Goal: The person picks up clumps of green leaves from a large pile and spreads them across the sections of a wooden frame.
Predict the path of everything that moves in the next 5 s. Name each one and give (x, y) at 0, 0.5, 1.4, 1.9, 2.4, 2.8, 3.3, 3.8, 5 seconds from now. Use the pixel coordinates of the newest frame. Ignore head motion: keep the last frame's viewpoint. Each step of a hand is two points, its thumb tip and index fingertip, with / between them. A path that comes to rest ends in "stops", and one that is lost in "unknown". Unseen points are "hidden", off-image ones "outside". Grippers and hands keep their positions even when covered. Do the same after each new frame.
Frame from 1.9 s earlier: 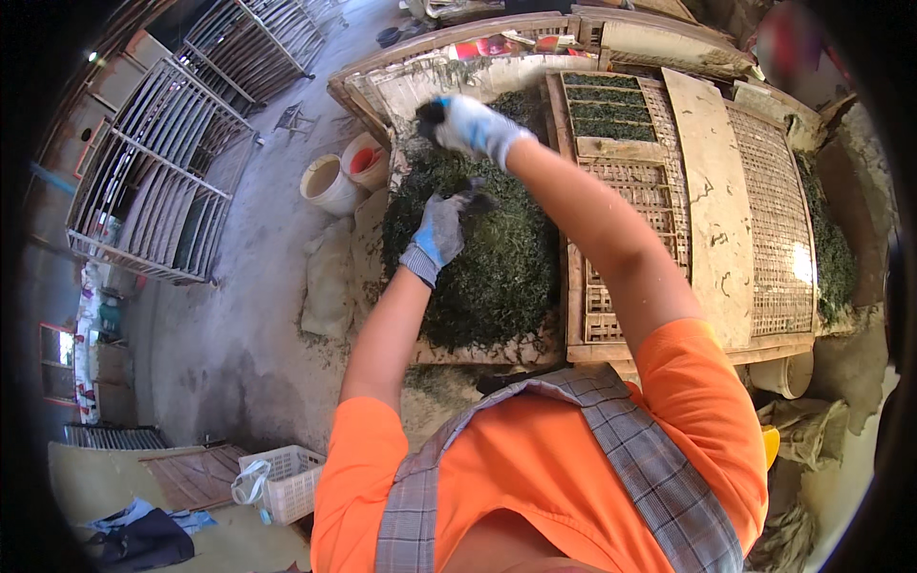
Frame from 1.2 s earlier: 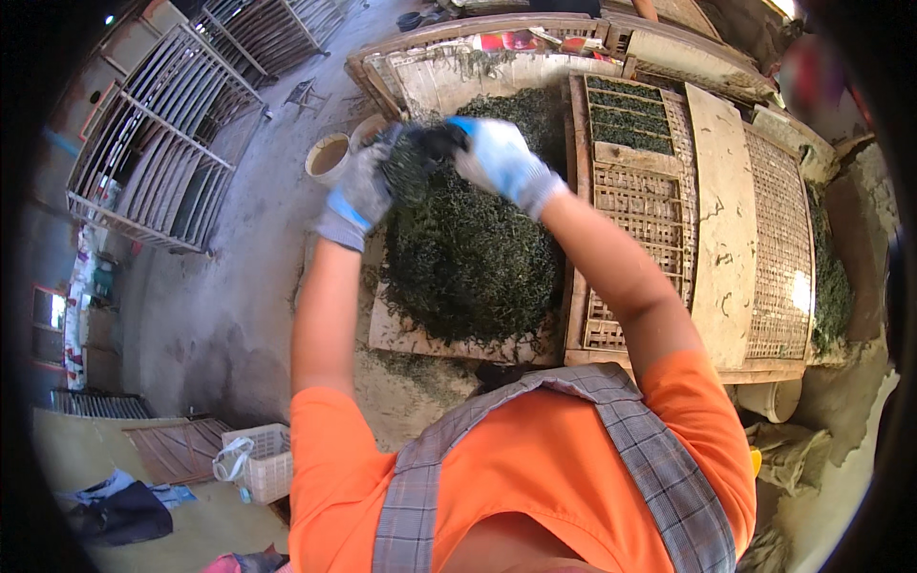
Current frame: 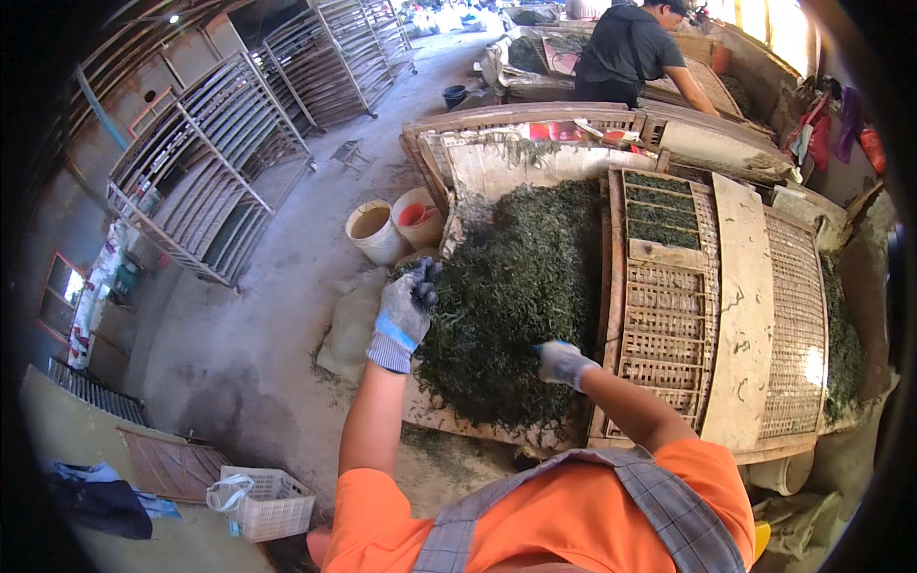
clump of green leaves: (430, 286) (678, 308) (657, 287) (672, 283) (647, 294) (650, 293) (649, 296) (645, 280) (660, 279)
small tuft of green leaves: hidden hidden hidden hidden hidden hidden (541, 232) (568, 139) hidden
left hand: (420, 271)/(426, 263) (694, 308)/(696, 317) (616, 274)/(606, 253) (651, 303)/(658, 283) (575, 223)/(568, 215) (567, 216)/(554, 214) (554, 241)/(536, 224) (563, 136)/(568, 127) (629, 296)/(639, 278)
right hand: (534, 365)/(532, 355) (702, 287)/(666, 289) (686, 291)/(692, 285) (716, 267)/(718, 264) (668, 294)/(674, 295) (668, 292)/(673, 294) (665, 304)/(672, 298) (660, 272)/(660, 273) (677, 302)/(681, 283)

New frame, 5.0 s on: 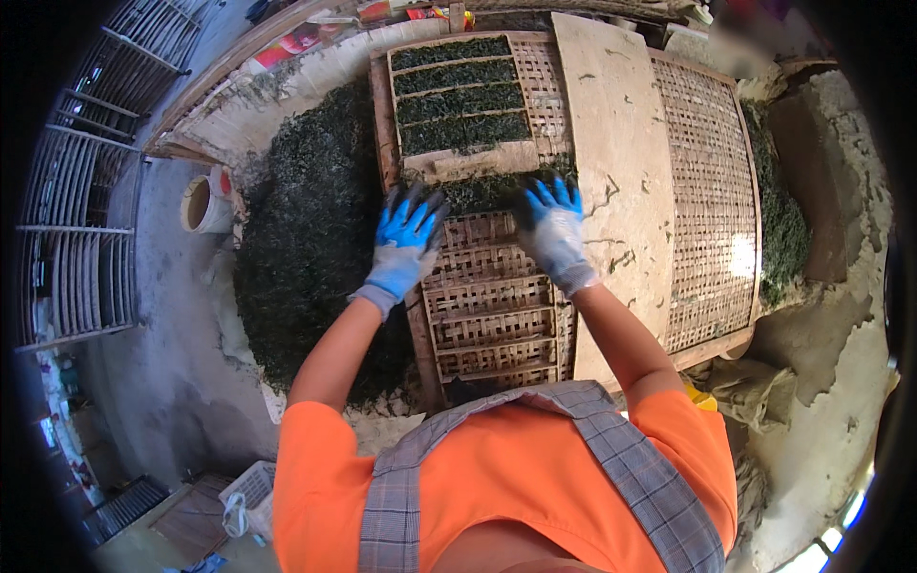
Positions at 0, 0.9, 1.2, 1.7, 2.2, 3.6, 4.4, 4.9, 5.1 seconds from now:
clump of green leaves: (480, 193) (441, 201) (465, 195) (455, 200) (470, 199) (509, 192) (468, 197) (481, 198) (470, 196)
left hand: (434, 233)/(445, 203) (514, 200)/(520, 180) (484, 209)/(498, 190) (510, 233)/(522, 192) (416, 233)/(424, 202) (484, 229)/(466, 212) (430, 215)/(417, 190) (430, 225)/(437, 198) (430, 223)/(436, 197)
right hand: (514, 218)/(518, 188) (478, 224)/(492, 207) (479, 231)/(479, 200) (552, 201)/(545, 184) (503, 214)/(512, 220) (442, 205)/(434, 192) (492, 221)/(472, 185) (497, 229)/(509, 221) (480, 214)/(485, 211)

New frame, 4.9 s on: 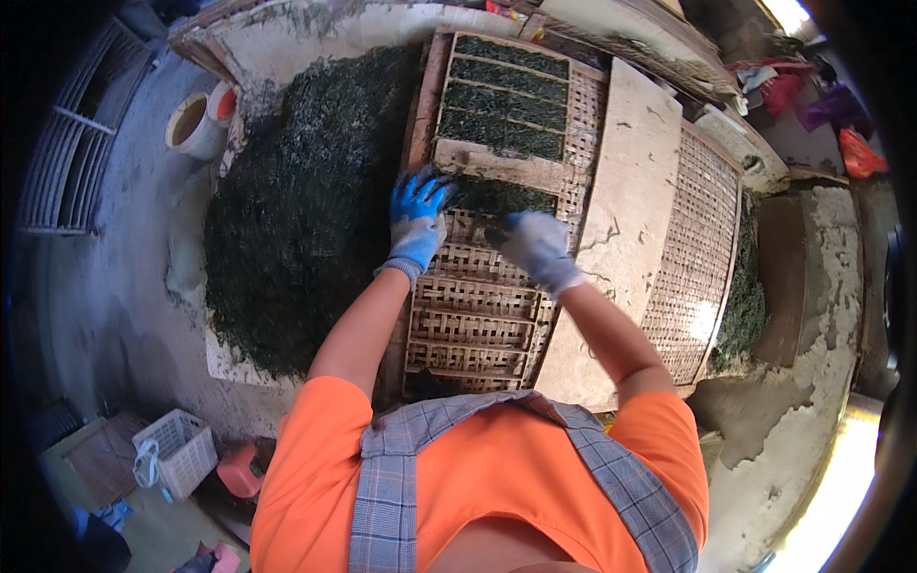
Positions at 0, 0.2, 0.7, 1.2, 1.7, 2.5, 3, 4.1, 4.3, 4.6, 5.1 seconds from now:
short flat wooden slat: (497, 166) (497, 166) (497, 166) (486, 196) (498, 201) stops
clump of green leaves: (494, 199) (485, 195) (476, 193) (501, 165) stops
clump of green leaves: hidden hidden hidden hidden hidden hidden (289, 189) (93, 204) (105, 227) (178, 201) (41, 241)
left hand: (436, 210)/(451, 186) (437, 208)/(451, 185) (434, 195)/(430, 169) (436, 188)/(427, 173) (418, 268)/(409, 243) (360, 372)/(356, 355) (276, 426)/(273, 417) (280, 319)/(261, 272) (211, 295)/(193, 251) (210, 280)/(239, 252) unknown
right hand: (501, 233)/(512, 229) (491, 214)/(494, 213) (469, 189)/(464, 182) (499, 196)/(502, 189) (556, 269)/(558, 240) (440, 283)/(442, 264) (293, 220)/(298, 188) (60, 161)/(70, 128) (94, 207)/(105, 186) (174, 140)/(188, 124) (350, 294)/(341, 259)

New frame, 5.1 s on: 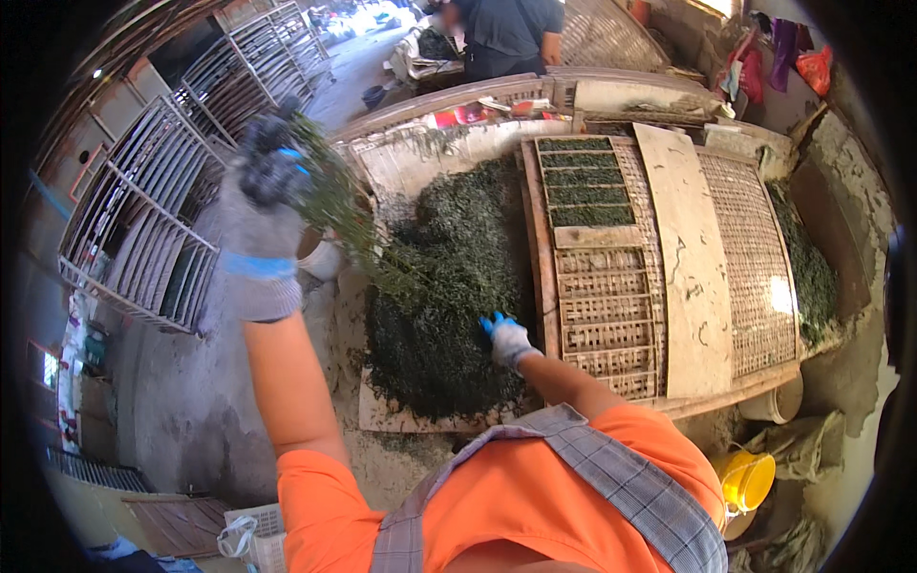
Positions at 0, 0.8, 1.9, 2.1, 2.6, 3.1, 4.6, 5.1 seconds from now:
clump of green leaves: (318, 179) (474, 316) (314, 235) (343, 229) (361, 292) (263, 318) (608, 268) (614, 262)
left hand: (277, 142)/(305, 123) (453, 292)/(471, 281) (268, 151)/(291, 141) (305, 180)/(324, 168) (347, 269)/(375, 265) (232, 278)/(254, 252) (562, 260)/(548, 236) (604, 287)/(605, 263)
right hand: (504, 346)/(493, 318) (432, 233)/(431, 219) (463, 319)/(468, 310) (371, 291)/(366, 280) (387, 266)/(396, 258) (474, 336)/(476, 329) (646, 271)/(651, 266) (673, 246)/(675, 240)

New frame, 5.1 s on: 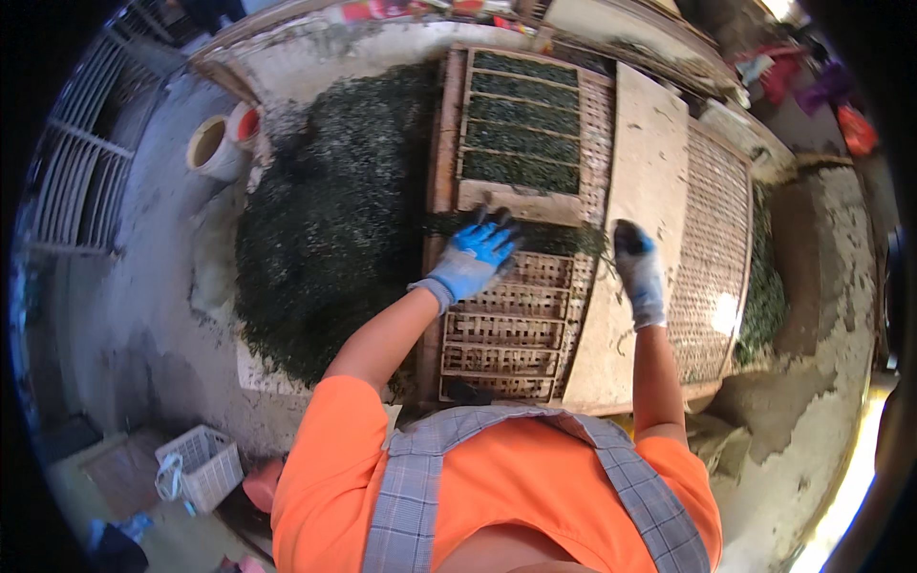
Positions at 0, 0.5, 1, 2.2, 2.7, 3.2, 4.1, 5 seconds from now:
clump of green leaves: (530, 236) (507, 247) (503, 249) (527, 238) (532, 235) (520, 235) (507, 232) (528, 240)
small tuft of green leaves: hidden hidden (351, 143) (541, 201) hidden hidden hidden hidden
left hand: (511, 263)/(518, 232) (386, 112)/(365, 114) (385, 153)/(359, 139) (518, 207)/(528, 178) (505, 257)/(518, 216) (485, 263)/(498, 229) (455, 216)/(438, 192) (515, 273)/(498, 253)
right hand: (614, 234)/(620, 224) (530, 260)/(542, 248) (536, 254)/(546, 256) (536, 199)/(539, 190) (544, 258)/(548, 226) (531, 261)/(535, 233) (498, 277)/(515, 242) (449, 246)/(441, 223)

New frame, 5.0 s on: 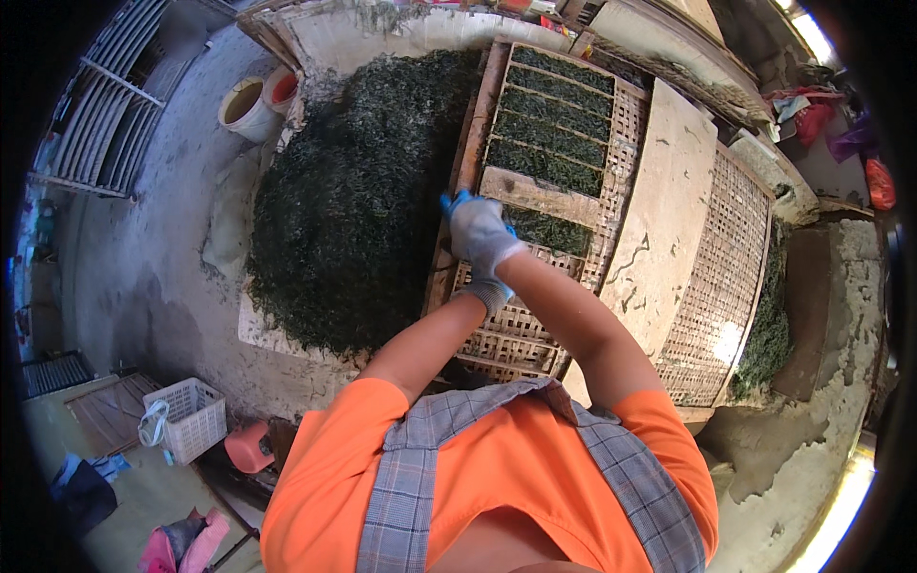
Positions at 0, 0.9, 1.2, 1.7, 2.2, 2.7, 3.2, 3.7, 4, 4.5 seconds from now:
short flat wooden slat: (540, 196) (540, 196) (540, 196) (540, 196) (532, 190) (529, 221) (533, 229) stops
clump of green leaves: (542, 231) (516, 220) (525, 220) (544, 230) (533, 201) stops
clump of green leaves: hidden hidden hidden hidden hidden hidden hidden hidden (350, 205) (300, 167)
left hand: (525, 263)/(511, 242) (464, 207)/(460, 182) (465, 207)/(455, 184) (421, 206)/(410, 192) (490, 213)/(483, 201) (481, 199)/(464, 177) (396, 344)/(400, 331) (426, 278)/(423, 254) (312, 319)/(310, 305) (279, 347)/(276, 334)
right hand: (464, 226)/(458, 203) (531, 249)/(523, 221) (516, 251)/(502, 227) (488, 229)/(487, 211) (544, 205)/(542, 183) (535, 215)/(532, 201) (590, 286)/(591, 279) (480, 238)/(482, 239) (331, 262)/(333, 215) (307, 177)/(308, 151)

